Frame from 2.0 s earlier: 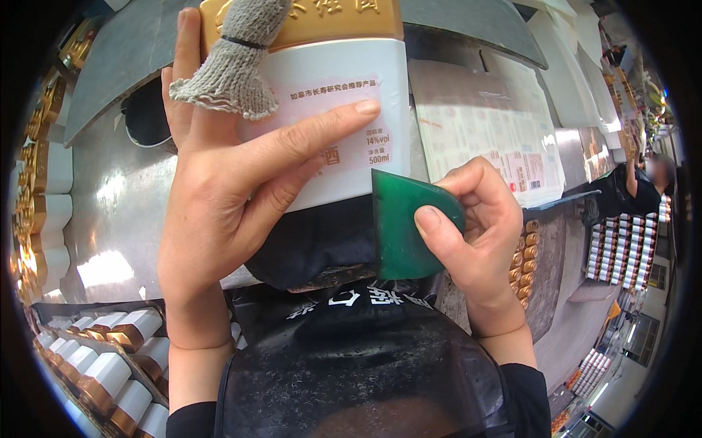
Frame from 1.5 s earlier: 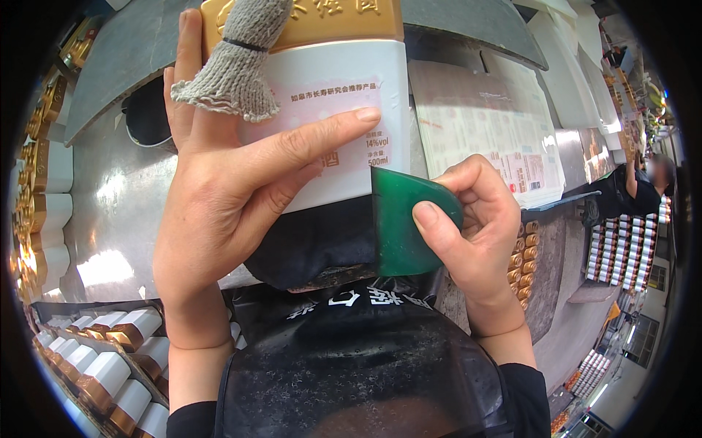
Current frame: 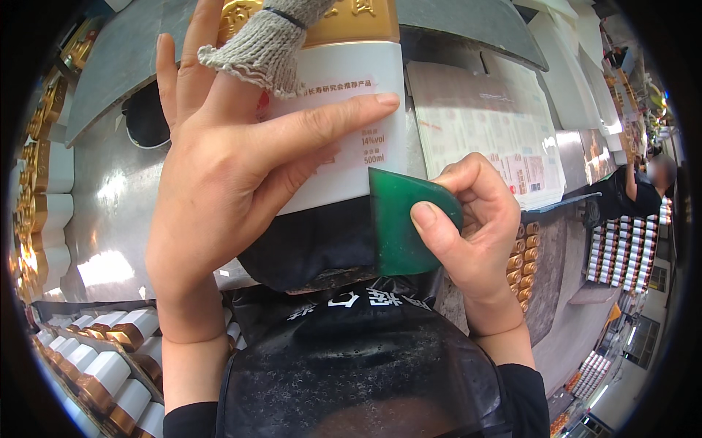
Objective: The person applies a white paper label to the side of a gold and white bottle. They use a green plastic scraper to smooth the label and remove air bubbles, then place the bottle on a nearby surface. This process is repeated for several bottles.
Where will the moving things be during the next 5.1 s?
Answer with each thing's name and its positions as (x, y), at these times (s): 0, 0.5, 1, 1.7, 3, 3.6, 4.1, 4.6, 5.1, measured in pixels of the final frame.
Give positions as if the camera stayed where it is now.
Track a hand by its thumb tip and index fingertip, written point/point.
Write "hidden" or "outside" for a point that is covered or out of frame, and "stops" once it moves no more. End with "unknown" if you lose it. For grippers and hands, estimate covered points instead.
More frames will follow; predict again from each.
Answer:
gold and white bottle: (313, 92) (313, 92) (313, 92) (313, 92) (302, 83) (304, 84) (295, 79) (302, 73) (302, 73)
green plastic scraper: (407, 222) (406, 218) (407, 217) (407, 215) (431, 182) (429, 182) (476, 110) (422, 214) (407, 220)
left hand: (287, 139)/(355, 104) (294, 140)/(349, 98) (296, 141)/(356, 97) (292, 129)/(342, 70) (276, 151)/(199, 55) (289, 165)/(204, 58) (293, 172)/(205, 63) (219, 153)/(196, 81) (207, 164)/(182, 99)
right hand: (414, 209)/(434, 197) (412, 201)/(432, 192) (412, 199)/(432, 191) (419, 196)/(433, 184) (367, 122)/(429, 123) (377, 116)/(425, 121) (497, 85)/(508, 37) (439, 203)/(472, 167) (421, 211)/(453, 182)

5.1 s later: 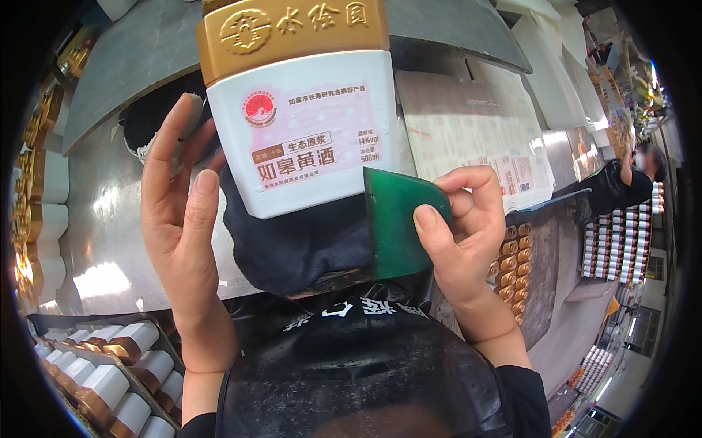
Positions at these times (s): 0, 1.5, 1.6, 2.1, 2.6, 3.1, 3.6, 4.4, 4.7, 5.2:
green plastic scraper: (401, 221) (399, 215) (397, 216) (402, 215) (430, 217) (451, 177) (419, 227) (455, 76) (235, 85) (330, 133)
left hand: (209, 171)/(183, 108) (285, 146)/(349, 117) (285, 152)/(351, 120) (266, 143)/(294, 67) (219, 162)/(205, 105) (217, 170)/(210, 119) (280, 183)/(214, 99) (292, 191)/(218, 98) (251, 190)/(209, 105) (209, 174)/(198, 100)
right hand: (414, 212)/(443, 183) (408, 207)/(438, 179) (408, 207)/(438, 179) (410, 210)/(442, 183) (442, 203)/(467, 180) (463, 145)/(454, 131) (374, 162)/(406, 163) (456, 61)/(449, 41) (316, 126)/(258, 116) (385, 150)/(349, 147)

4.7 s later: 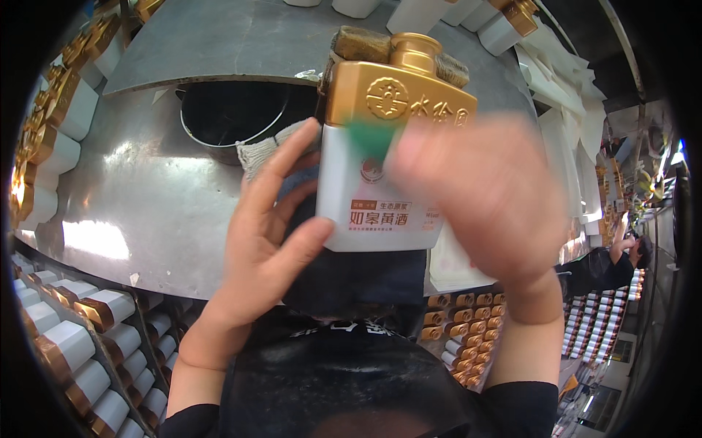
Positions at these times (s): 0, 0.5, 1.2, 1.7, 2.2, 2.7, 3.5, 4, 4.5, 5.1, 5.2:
gold and white bottle: (391, 148) (407, 150) stops
green plastic scraper: (375, 139) (417, 200) (445, 100) (368, 338) (515, 289) (498, 224) (501, 216) (495, 166) (540, 166) (550, 190) (546, 190)
small transparent label: hidden hidden hidden hidden hidden (484, 175) (497, 165) (419, 62) (467, 57) (513, 18) (512, 18)
left hand: (334, 220)/(309, 127) (310, 196)/(303, 118) (282, 169)/(281, 105) (245, 160)/(252, 105) (213, 106)/(219, 61) (208, 100)/(202, 62) (263, 85)/(281, 45) (381, 29)/(362, 45) (455, 61)/(433, 37) (489, 43)/(477, 26) (477, 28)/(470, 14)
right hand: (419, 196)/(402, 182) (448, 224)/(433, 218) (447, 160)/(447, 142) (402, 316)/(397, 309) (517, 246)/(508, 239) (498, 191)/(484, 173) (497, 170)/(501, 170) (448, 66)/(442, 75) (481, 73)/(477, 76) (542, 46)/(506, 37) (537, 45)/(503, 37)

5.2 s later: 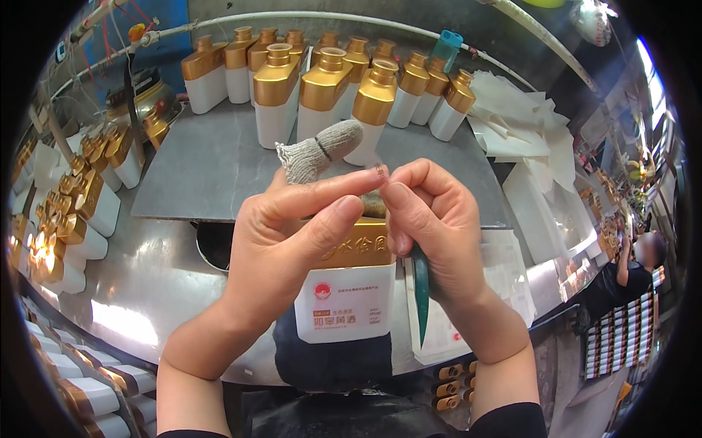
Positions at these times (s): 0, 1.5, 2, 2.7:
green plastic scraper: (420, 287) (422, 256) (426, 241) (419, 226)
small transparent label: (381, 170) (344, 211) stops
left hand: (346, 202)/(357, 174) (334, 221)/(330, 199) stops
right hand: (393, 190)/(381, 183) (366, 210)/(378, 215) (367, 212)/(369, 186) (360, 214)/(363, 196)

